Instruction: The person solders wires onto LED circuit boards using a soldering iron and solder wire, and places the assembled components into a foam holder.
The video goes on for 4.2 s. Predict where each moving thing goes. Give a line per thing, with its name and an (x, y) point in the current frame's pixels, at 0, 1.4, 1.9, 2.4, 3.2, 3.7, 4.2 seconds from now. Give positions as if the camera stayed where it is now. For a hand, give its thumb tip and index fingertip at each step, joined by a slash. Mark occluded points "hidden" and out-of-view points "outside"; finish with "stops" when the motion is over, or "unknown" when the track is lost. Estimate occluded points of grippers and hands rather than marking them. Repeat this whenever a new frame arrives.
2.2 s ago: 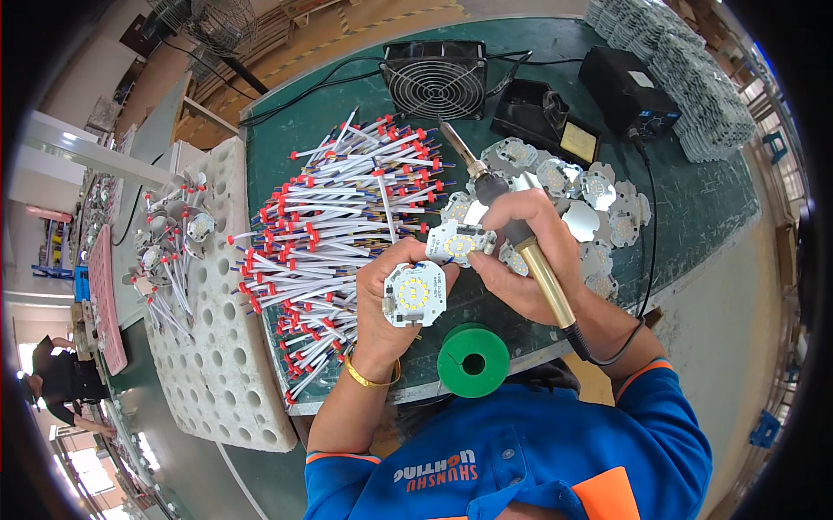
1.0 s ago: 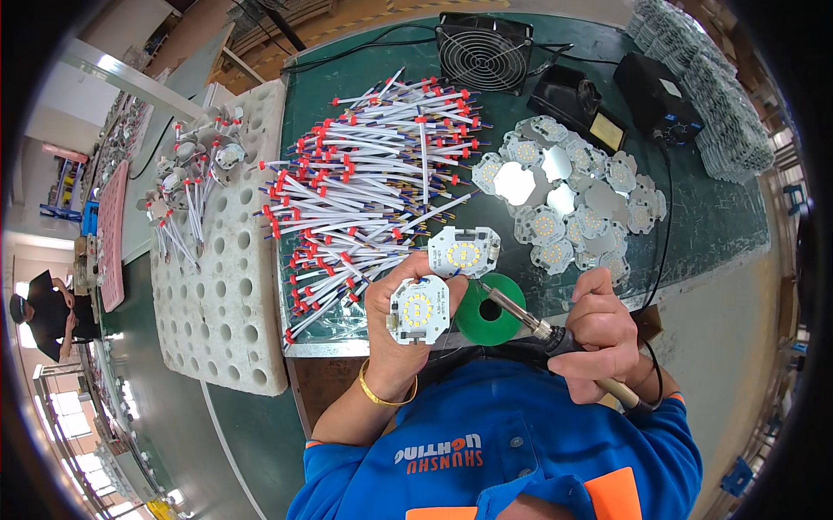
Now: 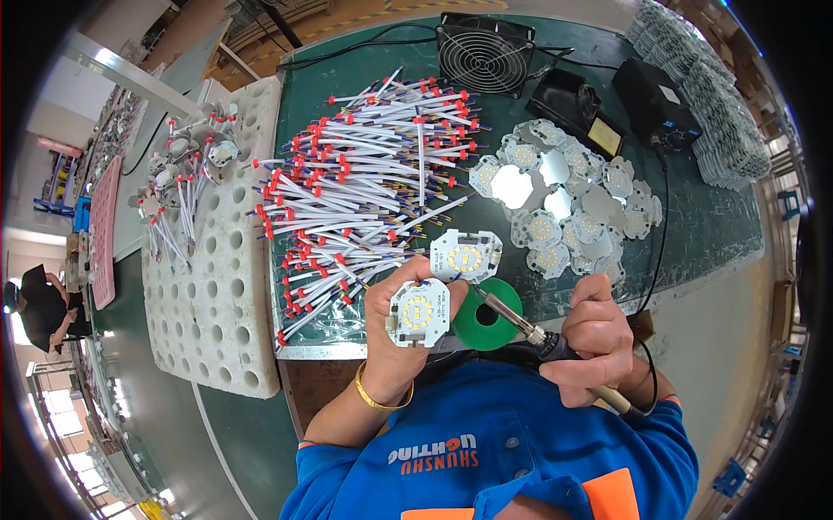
soldering iron: (562, 351) (552, 349) (548, 339) (565, 265) (522, 222) (523, 239) (574, 352)
white LED board with wire lead: (418, 313) (413, 312) (414, 303) (417, 293) (410, 269) (411, 280) (428, 323)
white LED board with wire lead: (465, 256) (462, 256) (460, 248) (468, 246) (486, 248) (485, 261) (492, 291)
left hand: (465, 287)/(459, 262) (462, 292)/(457, 264) (458, 286)/(449, 264) (466, 280)/(453, 262) (454, 260)/(456, 239) (460, 268)/(456, 251) (472, 304)/(471, 284)
right hand: (561, 365)/(543, 373) (550, 365)/(535, 370) (552, 349)/(537, 354) (564, 284)/(558, 276) (493, 251)/(518, 243) (489, 273)/(516, 262) (569, 367)/(568, 369)

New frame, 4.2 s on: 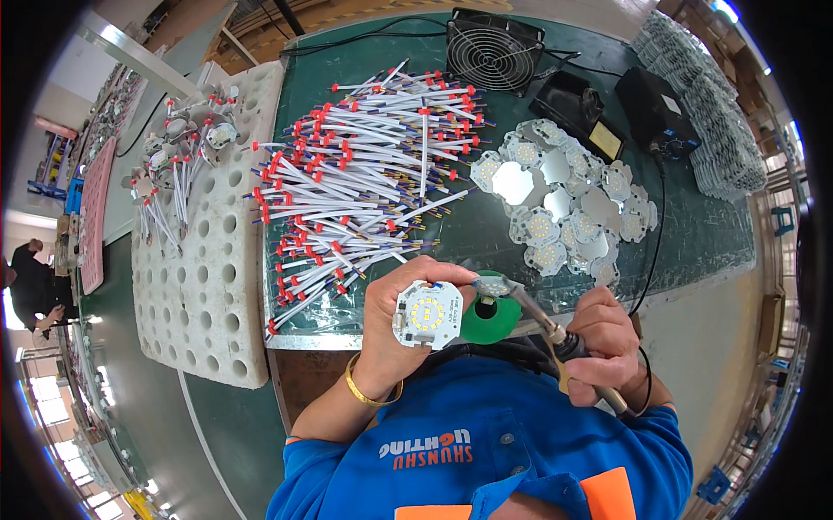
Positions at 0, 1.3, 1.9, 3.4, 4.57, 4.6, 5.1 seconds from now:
soldering iron: (573, 348) (569, 337) (546, 244) (539, 185) (553, 184) (556, 183) (556, 213)
white LED board with wire lead: (427, 315) (418, 296) (416, 280) (246, 235) hidden hidden hidden
left hand: (472, 297)/(471, 277) (471, 287)/(466, 273) (465, 272)/(462, 258) (261, 252)/(254, 220) (160, 228)/(147, 219) (164, 226)/(148, 217) (162, 216)/(143, 202)
right hand: (566, 364)/(567, 365) (564, 343)/(556, 352) (535, 289)/(537, 264) (532, 211)/(534, 198) (542, 211)/(541, 197) (546, 211)/(543, 197) (548, 240)/(545, 225)

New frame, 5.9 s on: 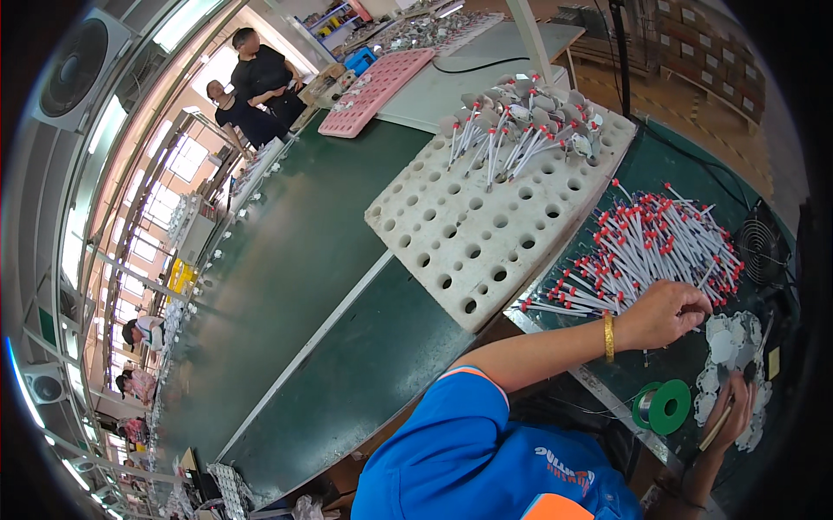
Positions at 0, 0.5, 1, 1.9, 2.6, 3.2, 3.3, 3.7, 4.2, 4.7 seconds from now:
soldering iron: (737, 385) (748, 358) (744, 351) (734, 352) (743, 347) (734, 345) (739, 345) (750, 364) stops
white LED board with silver back: hidden hidden (708, 336) (704, 345) (706, 356) (708, 347) (711, 348) (728, 361) stops
white wire lead with red collar: hidden hidden hidden hidden hidden hidden hidden hidden (725, 323) (712, 345)
left hand: (697, 320)/(703, 310) (709, 359)/(712, 353) (696, 329)/(696, 326) (696, 325)/(702, 331) (690, 355)/(691, 356) (696, 348)/(698, 346) (698, 337)/(701, 330) (717, 265)/(712, 249) (737, 304)/(734, 299) (717, 350)/(717, 347)
right hand: (732, 382)/(737, 374) (728, 361)/(736, 354) (723, 354)/(733, 352) (711, 354)/(726, 351) (715, 356)/(731, 353) (711, 357)/(726, 351) (715, 356)/(730, 351) (727, 371)/(737, 364) (730, 377)/(742, 371) (729, 376)/(740, 371)

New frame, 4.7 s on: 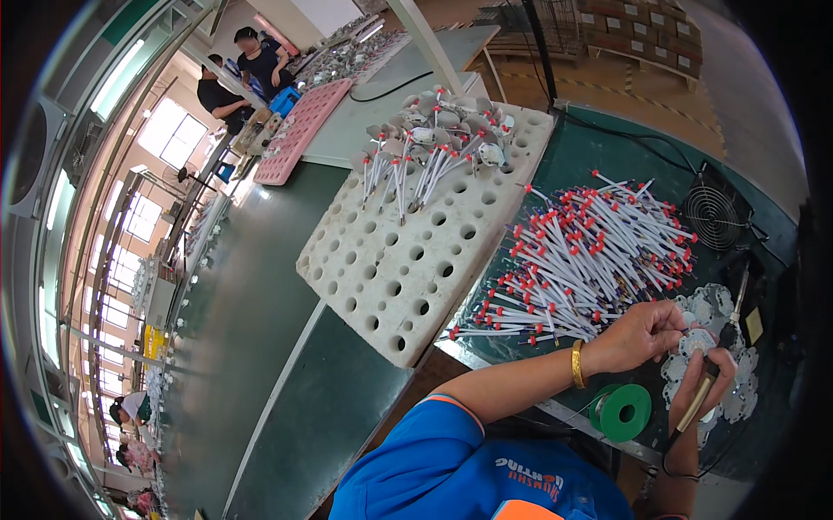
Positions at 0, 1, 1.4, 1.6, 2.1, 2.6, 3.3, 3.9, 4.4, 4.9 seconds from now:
soldering iron: (724, 344) (716, 338) (732, 325) (723, 321) (716, 320) (711, 317) (709, 318) (737, 344) (661, 463) (640, 469)
white LED board with silver back: (696, 344) (686, 346) (707, 328) (697, 328) (686, 334) (677, 338) (675, 343) (652, 335) (637, 370) (633, 377)
white wire lead with red collar: (672, 331) hidden hidden (657, 327) (658, 332) (651, 335) (648, 340) (627, 341) (611, 376) (606, 384)
left hand: (678, 336)/(677, 333) (675, 324)/(672, 328) (666, 337)/(667, 328) (661, 333)/(667, 321) (660, 341)/(663, 331) (656, 344)/(661, 332) (652, 349)/(651, 344) (635, 346)/(633, 343) (619, 386)/(620, 378) (615, 393)/(617, 382)
right hand: (699, 358)/(711, 351) (690, 359)/(705, 349) (702, 344)/(718, 336) (694, 340)/(713, 330) (688, 344)/(707, 331) (686, 347)/(702, 333) (682, 350)/(700, 334) (705, 372)/(717, 359) (637, 487)/(650, 474) (632, 483)/(631, 481)

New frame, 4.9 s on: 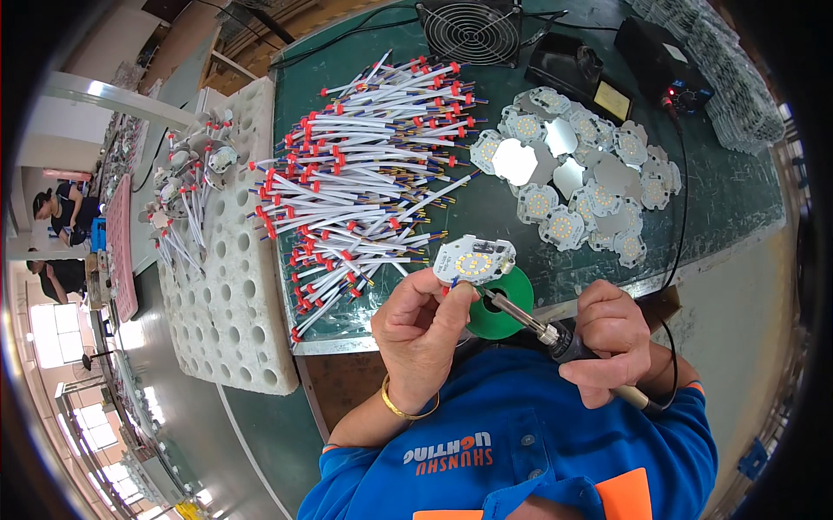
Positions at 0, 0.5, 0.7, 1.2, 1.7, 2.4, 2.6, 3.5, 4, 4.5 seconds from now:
soldering iron: (570, 347) (568, 345) (565, 344) (553, 344) (570, 333) (509, 195) (518, 193) (529, 230) (493, 269) (524, 202)
white LED board with silver back: (474, 261) (477, 266) (479, 267) (474, 260) (463, 245) (485, 236) (485, 235) (485, 253) (440, 235) (471, 244)
white wire lead with red collar: (444, 291) (445, 294) (446, 295) (444, 290) (440, 275) (435, 249) (436, 242) (438, 267) (445, 263) (452, 259)
left hand: (464, 293)/(457, 280) (463, 295)/(455, 282) (464, 294)/(457, 281) (462, 289)/(455, 281) (450, 273)/(449, 280) (456, 246)/(444, 219) (461, 254)/(450, 218) (457, 261)/(457, 248) (423, 255)/(416, 240) (463, 245)/(453, 231)
right hand: (576, 363)/(564, 374) (575, 361)/(564, 372) (574, 358)/(560, 371) (554, 354)/(544, 368) (571, 345)/(559, 356) (502, 239)/(508, 229) (498, 234)/(514, 227) (504, 261)/(524, 257) (489, 301)/(482, 295) (493, 252)/(512, 245)

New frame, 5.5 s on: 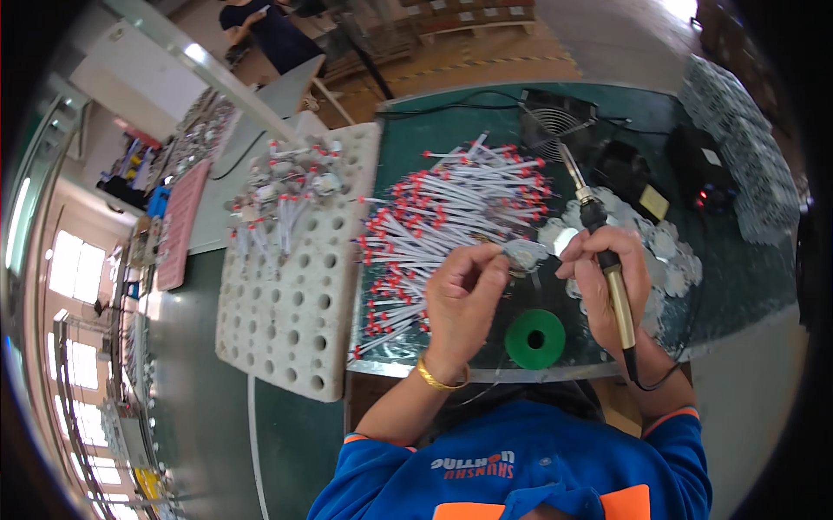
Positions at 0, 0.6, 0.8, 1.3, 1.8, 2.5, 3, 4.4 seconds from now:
soldering iron: (596, 224) (611, 311) (605, 315) (599, 320) (591, 329) (595, 265) (587, 258) (606, 232)
white LED board with silver back: (523, 253) (538, 260) (543, 263) (544, 263) (542, 262) (546, 274) (549, 279) (450, 250)
white wire lead with red collar: hidden hidden (499, 293) hidden hidden (509, 293) (505, 302) (475, 300)
strand of solder wire: (509, 286) (529, 286) (530, 286) (531, 287) (528, 288) (530, 291) hidden (526, 283)
left hand: (497, 264)/(499, 251) (517, 262)/(520, 253) (515, 264)/(519, 255) (516, 268)/(521, 261) (514, 270)/(519, 265) (519, 271)/(526, 270) (517, 269)/(525, 275) (459, 253)/(491, 272)
right hand: (576, 262)/(586, 246) (611, 354)/(610, 321) (607, 349)/(603, 325) (602, 347)/(596, 332) (596, 345)/(583, 342) (593, 299)/(596, 275) (575, 297)/(584, 271) (589, 258)/(594, 246)

